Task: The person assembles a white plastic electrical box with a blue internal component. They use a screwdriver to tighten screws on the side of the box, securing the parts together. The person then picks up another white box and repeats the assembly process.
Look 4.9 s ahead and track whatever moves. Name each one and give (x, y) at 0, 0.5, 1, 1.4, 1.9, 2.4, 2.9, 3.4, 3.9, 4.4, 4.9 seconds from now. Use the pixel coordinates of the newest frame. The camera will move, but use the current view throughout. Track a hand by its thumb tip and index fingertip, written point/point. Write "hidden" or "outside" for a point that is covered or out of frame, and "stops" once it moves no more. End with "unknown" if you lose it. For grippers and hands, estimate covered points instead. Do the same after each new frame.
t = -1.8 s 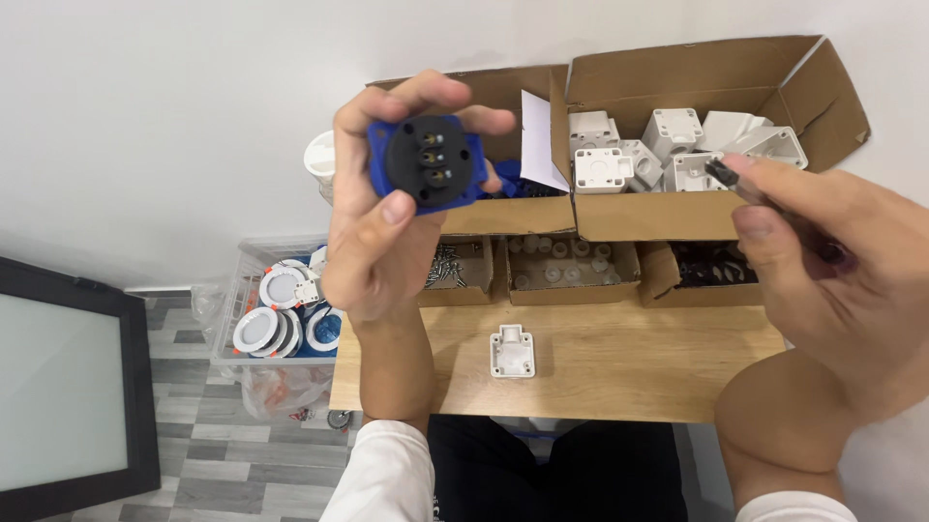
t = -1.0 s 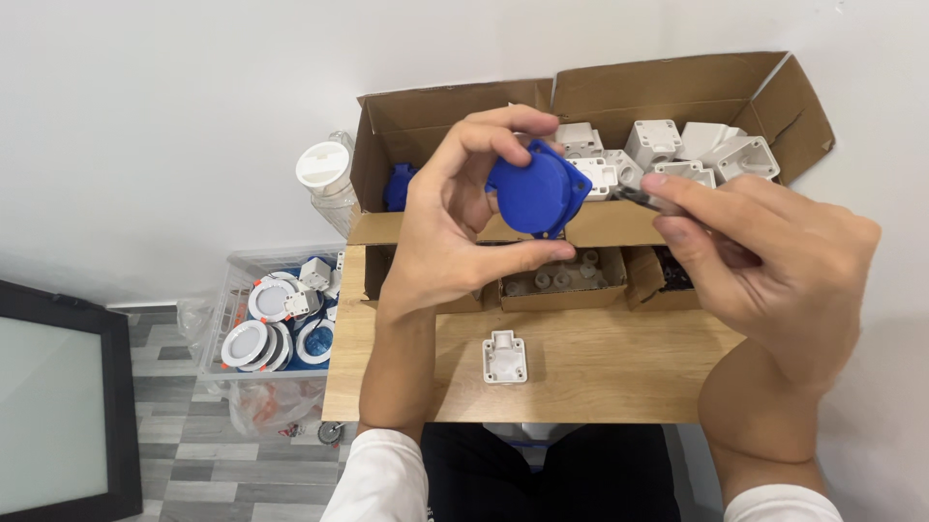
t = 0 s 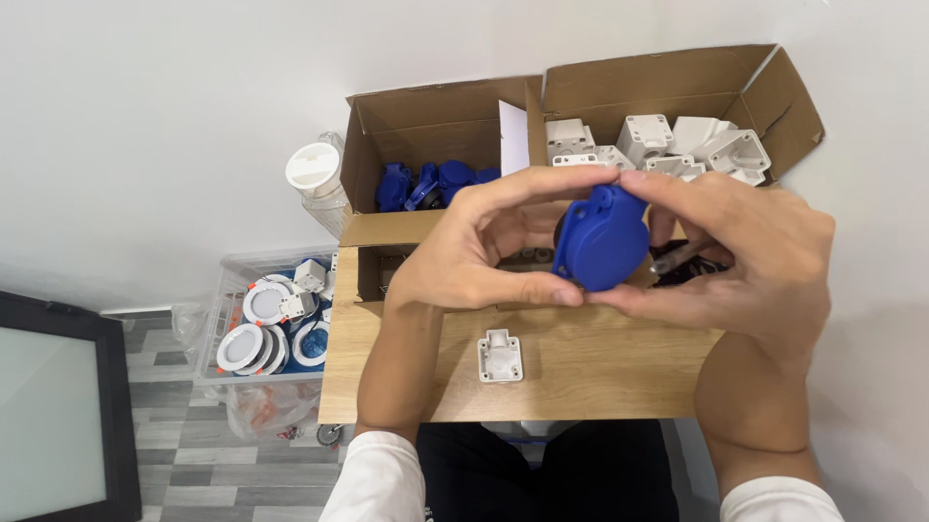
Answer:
blue flip-lid socket with black back: (601, 238) (576, 222) (579, 244) (575, 246) (561, 241) (558, 232) (552, 206) (573, 230) (575, 213) (574, 217) (546, 181)
orange-handled screwdriver: (682, 255) (639, 232) (685, 223) (705, 220) (650, 284) (636, 276) (651, 264) (692, 251) (731, 256) (727, 243) (644, 256)
left hand: (578, 304)/(607, 173) (545, 164)/(614, 172) (553, 182)/(623, 205) (546, 183)/(620, 192) (524, 180)/(588, 161) (528, 183)/(580, 148) (563, 224)/(548, 139) (633, 285)/(572, 167) (563, 248)/(561, 163) (561, 250)/(549, 196) (524, 284)/(516, 118)
right hand: (583, 276)/(634, 185) (548, 258)/(598, 169) (638, 282)/(608, 201) (603, 224)/(591, 227) (536, 282)/(585, 197) (539, 268)/(586, 190) (569, 261)/(600, 162) (613, 228)/(612, 189) (620, 220)/(628, 192) (631, 245)/(632, 180) (583, 215)/(598, 181)

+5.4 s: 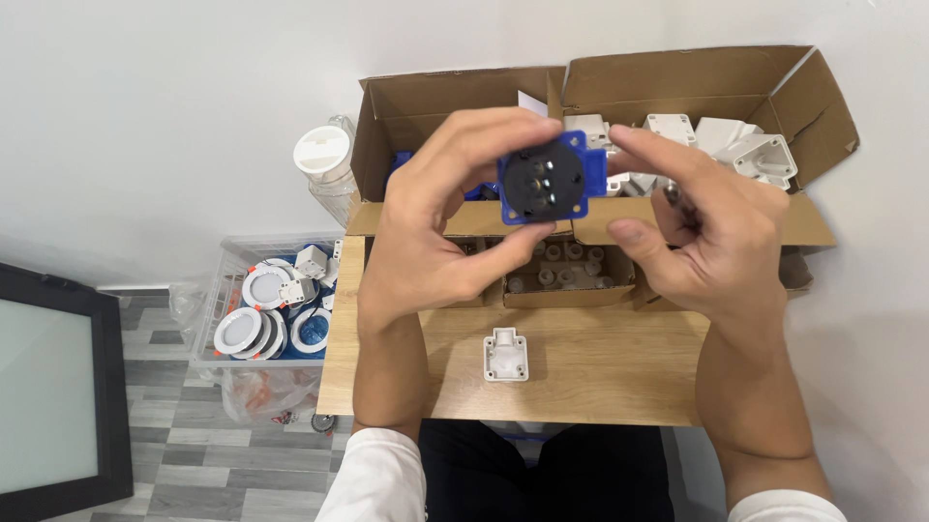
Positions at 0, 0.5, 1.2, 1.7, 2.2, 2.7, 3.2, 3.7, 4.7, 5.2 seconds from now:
blue flip-lid socket with black back: (549, 180) (564, 195) (561, 198) (554, 193) (564, 201) (560, 205) (475, 141) (472, 165) hidden hidden
orange-handled screwdriver: (676, 199) (670, 246) (697, 220) (695, 272) (698, 223) (697, 265) (606, 285) (556, 331) (694, 311) (699, 245)
white plastic electrical box: (505, 355) (505, 355) (505, 355) (505, 355) (505, 355) (505, 355) (505, 355) (498, 358) (586, 206) (607, 208)
left hand: (551, 217)/(550, 133) (573, 270)/(566, 134) (560, 213)/(572, 157) (570, 233)/(561, 142) (560, 221)/(578, 182) (587, 246)/(572, 150) (489, 164)/(485, 111) (489, 158)/(481, 115) (580, 247)/(581, 123) (588, 265)/(586, 180)
right hand: (617, 216)/(627, 135) (598, 200)/(624, 182) (592, 217)/(618, 168) (612, 201)/(617, 203) (604, 216)/(625, 150) (618, 201)/(606, 206) (516, 314)/(522, 285) (503, 403)/(486, 328) (614, 245)/(577, 221) (581, 271)/(608, 161)

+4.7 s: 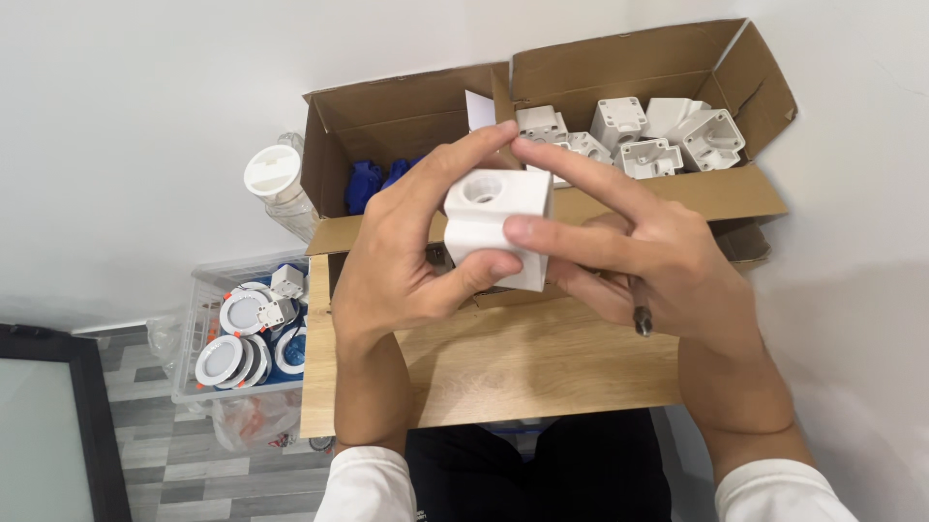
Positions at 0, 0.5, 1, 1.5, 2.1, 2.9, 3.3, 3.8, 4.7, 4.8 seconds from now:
orange-handled screwdriver: (640, 307) (648, 242) (685, 277) (684, 269) (724, 235) (667, 66) (663, 84) (639, 126) (639, 81) (594, 141)
white plastic electrical box: (498, 225) (525, 227) (547, 203) (544, 194) (567, 220) (606, 123) (605, 131) (605, 149) (584, 153) (584, 153)
left hand: (516, 258)/(504, 131) (525, 276)/(511, 190) (517, 258)/(511, 162) (510, 259)/(504, 158) (505, 249)/(560, 276) (506, 265)/(538, 256) (515, 258)/(534, 246) (521, 254)/(535, 239) (476, 249)/(485, 231) (446, 269)/(456, 253)
right hand: (561, 247)/(514, 230) (533, 275)/(544, 164) (544, 242)/(578, 169) (532, 265)/(582, 155) (610, 264)/(618, 128) (604, 105)/(647, 105) (614, 114)/(660, 97) (595, 166)/(623, 129) (635, 93)/(632, 129) (613, 153)/(618, 184)

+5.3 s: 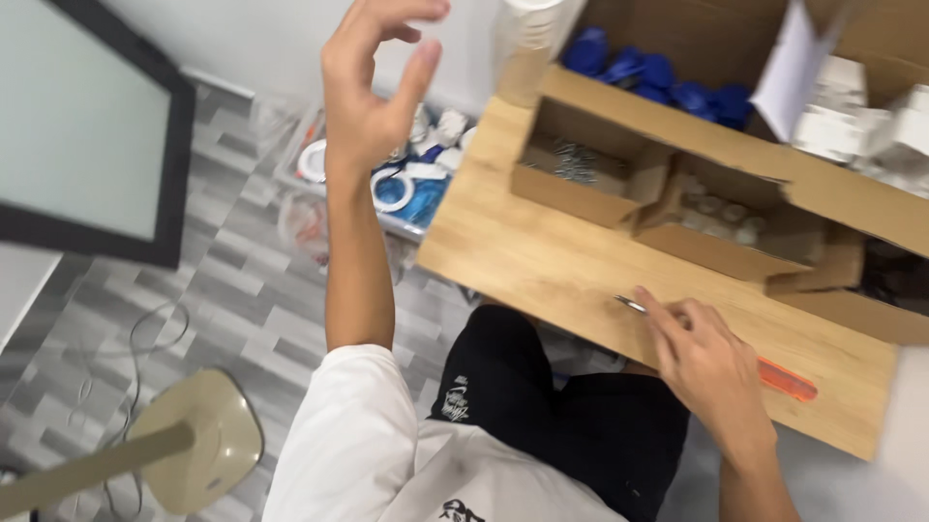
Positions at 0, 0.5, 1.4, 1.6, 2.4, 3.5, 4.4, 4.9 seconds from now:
orange-handled screwdriver: (726, 351) (747, 345) stops
white electrical box with blue socket: (423, 131) (388, 135) (393, 147) (386, 156) (613, 339) (612, 310) (607, 318) (604, 322)
left hand: (429, 41)/(440, 19) (384, 142)/(371, 139) (388, 132)/(374, 137) (361, 141)/(368, 143) (608, 376)/(622, 349) (613, 334)/(614, 315) (625, 344)/(629, 313) (632, 349)/(630, 319)
right hand: (658, 329)/(638, 291) (678, 309)/(671, 299) (681, 308)/(673, 305) (682, 310)/(677, 306) (573, 378)/(631, 330) (582, 345)/(625, 311) (593, 341)/(635, 309) (594, 344)/(635, 311)

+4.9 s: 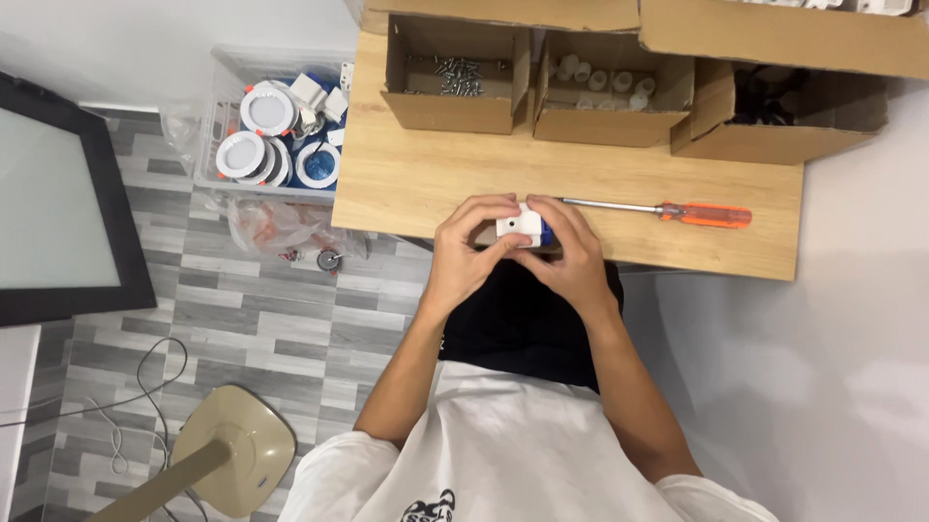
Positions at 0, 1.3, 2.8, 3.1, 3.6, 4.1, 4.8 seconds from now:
orange-handled screwdriver: (656, 210) (656, 210) (689, 233) (679, 266) (660, 263) stops
white electrical box with blue socket: (524, 226) (529, 230) (533, 198) stops
small translucent white plastic cap: (511, 225) (557, 133) hidden hidden hidden hidden hidden
left hand: (530, 238)/(520, 210) (570, 136)/(570, 122) (552, 222)/(548, 193) stops
right hand: (505, 247)/(529, 202) (509, 242)/(536, 199) (734, 248)/(759, 244) (742, 281)/(756, 273) (720, 276)/(733, 270) (729, 257)/(706, 261) (695, 284)/(710, 274)

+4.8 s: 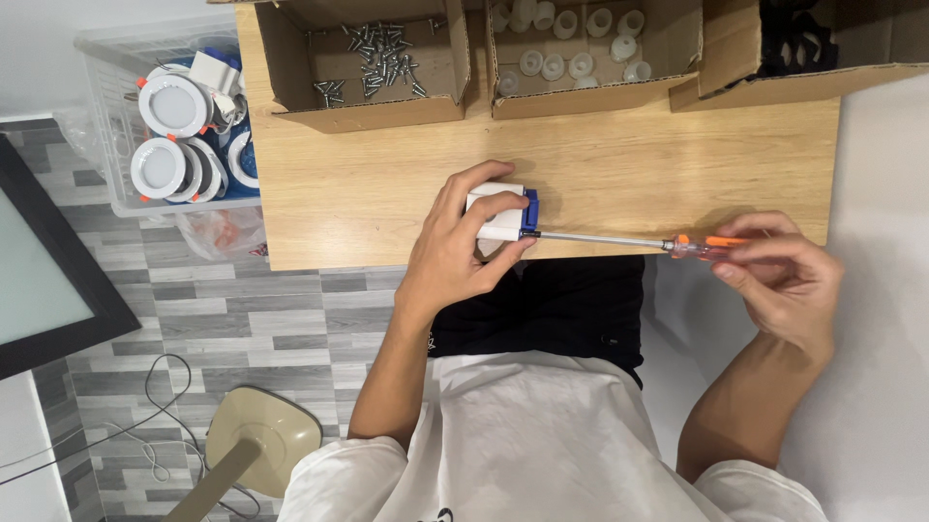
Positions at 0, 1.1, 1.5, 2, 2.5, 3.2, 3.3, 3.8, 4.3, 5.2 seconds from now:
right hand: (716, 268)/(735, 256) (721, 262)/(731, 235) (734, 247)/(712, 228) (703, 282)/(724, 238) (711, 272)/(739, 248) (706, 277)/(736, 247) (724, 260)/(720, 236) (714, 275)/(742, 256) (725, 268)/(740, 252) (742, 247)/(719, 244)

